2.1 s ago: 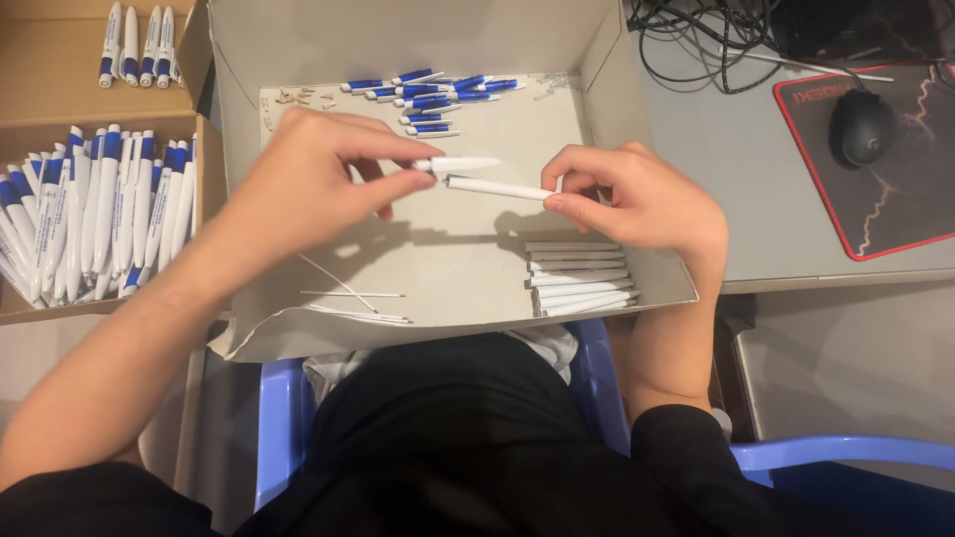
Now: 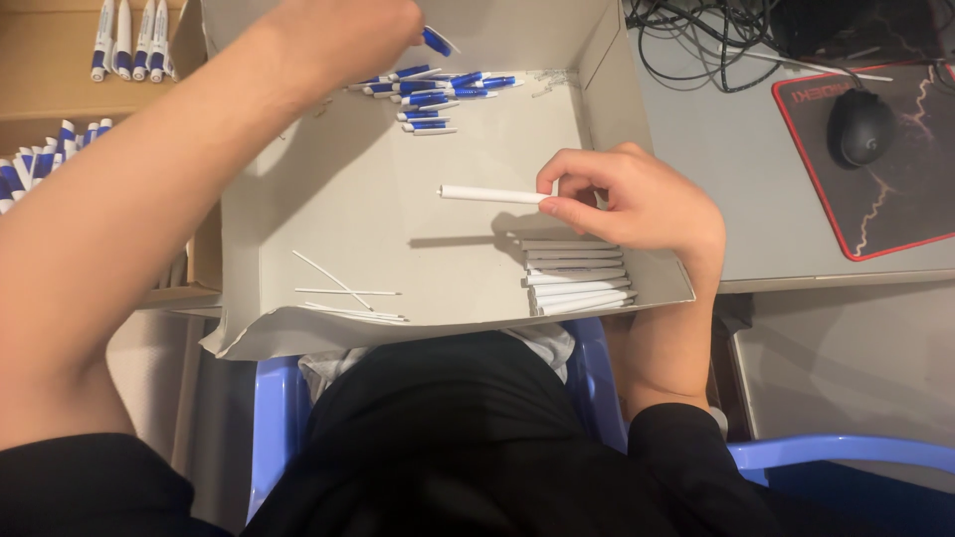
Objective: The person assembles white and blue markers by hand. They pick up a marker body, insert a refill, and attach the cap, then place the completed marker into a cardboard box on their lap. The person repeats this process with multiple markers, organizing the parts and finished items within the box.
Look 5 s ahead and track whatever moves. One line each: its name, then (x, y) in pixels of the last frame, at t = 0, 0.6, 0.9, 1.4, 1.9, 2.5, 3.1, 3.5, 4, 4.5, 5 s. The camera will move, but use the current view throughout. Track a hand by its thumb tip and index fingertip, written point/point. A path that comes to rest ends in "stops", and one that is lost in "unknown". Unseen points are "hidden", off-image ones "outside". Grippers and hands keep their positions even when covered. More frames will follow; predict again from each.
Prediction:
blue pen cap with white clip: (436, 40) (434, 68) (433, 78) stops
white pen barrel: (495, 194) (499, 193) (503, 189) (500, 203) (508, 202) (482, 223) (543, 228) (571, 198) (590, 80) (650, 19) (600, 118)
thin white ink refill: hidden hidden hidden hidden hidden (452, 221) (445, 218) (419, 224) (368, 276) (350, 305) (358, 306)
left hand: (398, 32)/(373, 49) (406, 63)/(377, 57) (403, 85)/(409, 76) (444, 205)/(447, 194) (462, 198)/(462, 196) (445, 219)/(432, 232) (373, 219)/(369, 231) (339, 222)/(334, 238) (312, 255)/(253, 269) (280, 263)/(251, 279) (276, 265)/(292, 286)
right hand: (551, 203)/(548, 202) (552, 201)/(552, 202) (554, 199)/(555, 201) (556, 207)/(559, 210) (509, 218)/(496, 192) (468, 236)/(485, 231) (532, 217)/(534, 228) (545, 199)/(547, 211) (612, 75)/(610, 90) (620, 60)/(597, 80) (554, 57)/(588, 65)

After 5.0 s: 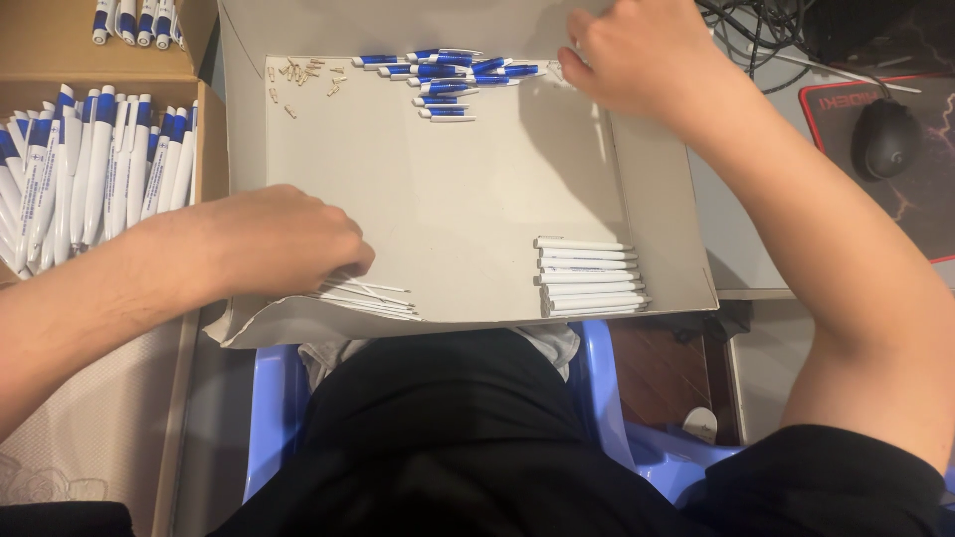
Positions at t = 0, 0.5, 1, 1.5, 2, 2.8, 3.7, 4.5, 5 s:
white pen barrel: (627, 112) (553, 247) (566, 305) (587, 306) (590, 306) (592, 307) (600, 300) stops
blue pen cap with white clip: (181, 127) (181, 127) (181, 127) (181, 127) (174, 128) (166, 129) (263, 78) (423, 198) (432, 209)
white pen barrel: (170, 179) (170, 179) (170, 179) (170, 179) (156, 201) (151, 197) hidden (505, 197) (508, 206)
left hand: (281, 248)/(297, 271) (299, 245)/(328, 272) (153, 89)/(154, 82) (183, 167)/(152, 147) (182, 144)/(167, 111) (173, 122)/(165, 114) (270, 78)/(250, 47) (397, 208)/(416, 191) (414, 222)/(432, 197)
right hand: (580, 45)/(614, 55) (556, 257)/(556, 259) (574, 312)/(570, 302) (564, 307)/(576, 302) (561, 300)/(571, 294) (562, 299)/(571, 295) (540, 192)/(514, 136) (571, 199)/(543, 197) (566, 205)/(546, 210)

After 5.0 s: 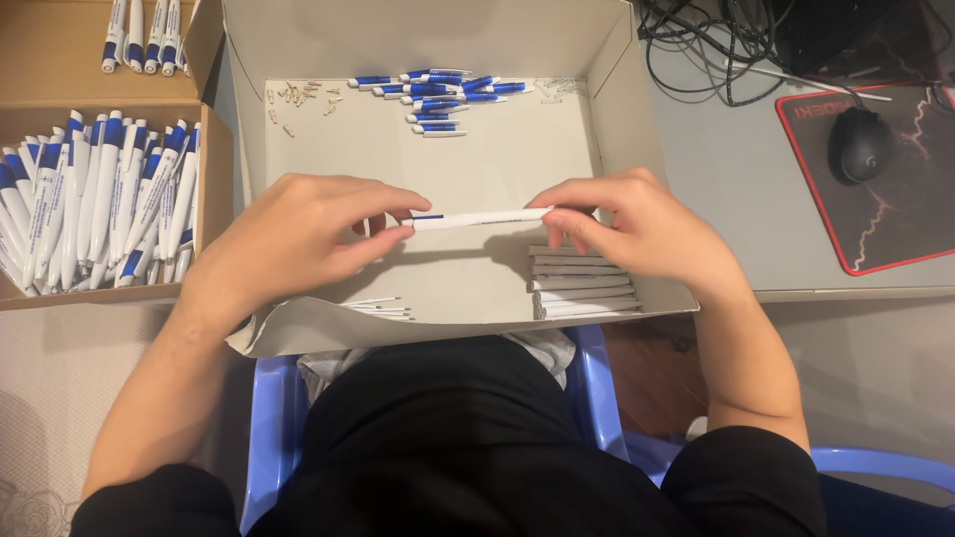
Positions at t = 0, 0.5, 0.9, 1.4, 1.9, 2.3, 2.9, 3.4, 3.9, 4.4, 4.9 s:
blue pen cap with white clip: (422, 222) (422, 226) (426, 242) (425, 237) (427, 238) (426, 229) (414, 224) (415, 230) stops
left hand: (407, 237)/(424, 213) (413, 238)/(431, 216) (422, 265)/(431, 232) (415, 244)/(421, 240) (415, 237)/(415, 251) (417, 247)/(428, 226) (406, 236)/(405, 231) (406, 238)/(384, 254) stops
right hand: (553, 217)/(534, 222) (545, 225)/(536, 236) (549, 222)/(553, 254) (556, 222)/(575, 258) (544, 228)/(591, 262) (548, 223)/(575, 253) (553, 225)/(555, 248) (555, 219)/(567, 250) (560, 214)/(555, 241) (551, 226)/(553, 232) (550, 229)/(552, 229)

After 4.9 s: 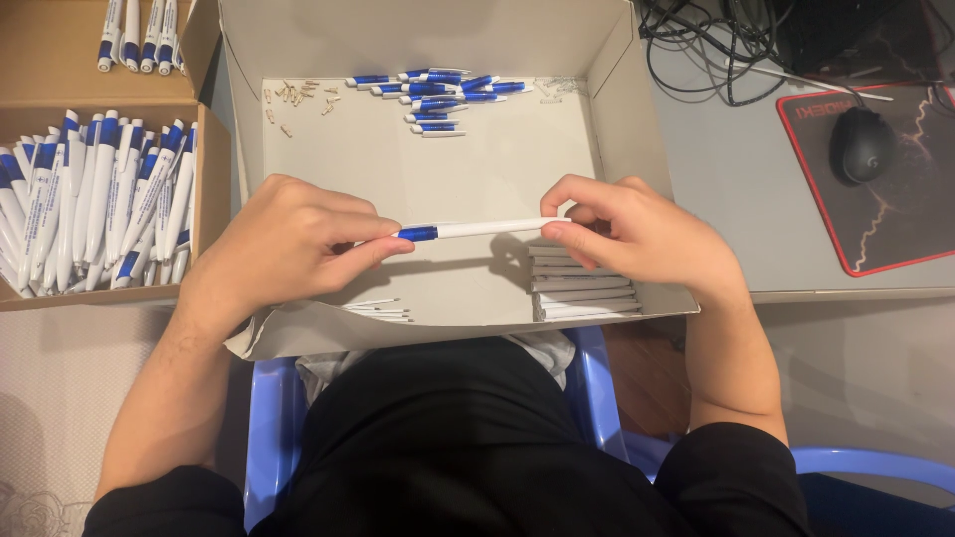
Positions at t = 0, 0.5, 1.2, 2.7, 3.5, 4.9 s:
right hand: (550, 230)/(552, 229) (548, 232)/(548, 231) (561, 221)/(568, 250) (558, 232)/(568, 239) (564, 224)/(570, 249) (552, 244)/(547, 239)

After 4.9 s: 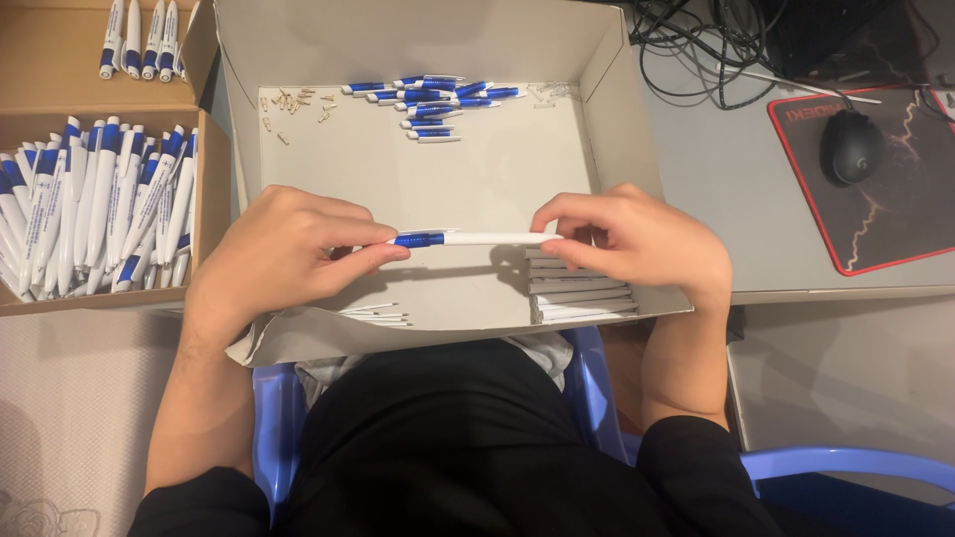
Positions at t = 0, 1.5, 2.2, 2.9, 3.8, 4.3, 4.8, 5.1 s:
blue pen cap with white clip: (415, 239) (382, 173) (372, 161) (321, 135) (402, 169) (360, 195) (371, 254) (360, 281)
white pen barrel: (501, 239) (515, 199) (533, 184) (533, 194) (540, 211) (555, 213) (564, 207) (572, 199)
thin white ink refill: hidden (438, 181) (442, 167) (457, 188) (455, 214) (434, 221) (391, 272) (353, 305)
left hand: (400, 249)/(388, 260) (369, 188)/(373, 173) (358, 179)/(360, 169) (307, 151)/(311, 183) (402, 218)/(375, 203) (366, 223)/(303, 222) (335, 255)/(317, 266) (296, 277)/(306, 281)
right hand: (548, 247)/(543, 242) (566, 218)/(558, 236) (586, 200)/(578, 227) (587, 200)/(586, 231) (602, 211)/(600, 241) (614, 215)/(610, 243) (619, 209)/(612, 237) (632, 203)/(609, 230)

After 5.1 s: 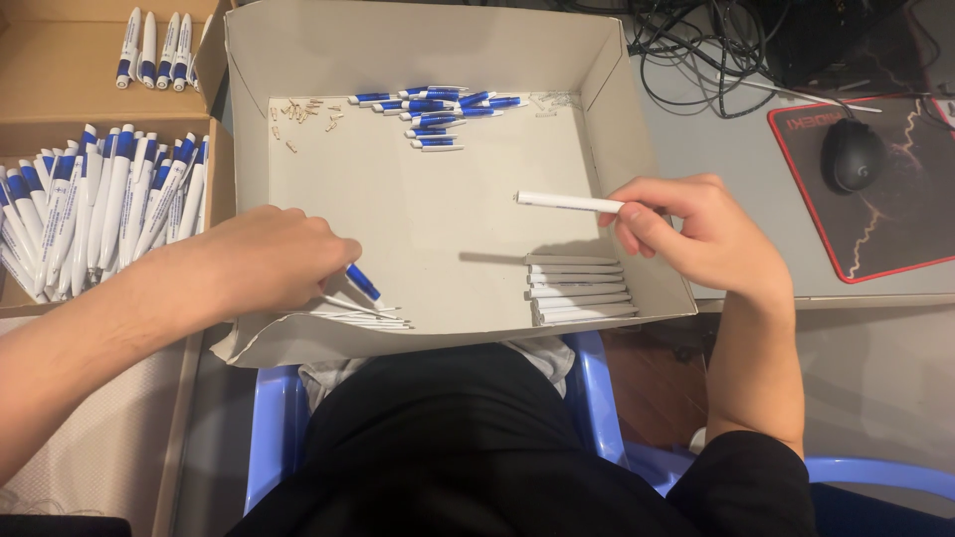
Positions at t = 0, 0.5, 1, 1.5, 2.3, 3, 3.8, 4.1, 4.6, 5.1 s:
blue pen cap with white clip: (363, 282) (399, 184) (440, 191) (430, 200) (481, 73) (578, 80) (558, 90) (496, 150) (457, 166) (461, 175)
white pen barrel: (570, 201) (561, 199) (501, 231) (506, 235) (553, 292) (560, 307) (568, 310) stops
left hand: (300, 277)/(310, 282) (404, 239)/(380, 220) (460, 253)/(414, 233) (448, 253)/(387, 237) (456, 103)/(422, 89) (533, 91)/(547, 77) (550, 64)/(507, 76) (487, 133)/(451, 105) (411, 134)/(409, 144) (407, 161)/(450, 159)
right hand: (630, 206)/(607, 232) (618, 201)/(593, 212) (555, 231)/(526, 222) (567, 230)/(540, 225) (604, 277)/(599, 279) (599, 301)/(613, 298) (567, 238)/(573, 254) (514, 146)/(476, 164) (457, 190)/(437, 197) (452, 185)/(448, 190)

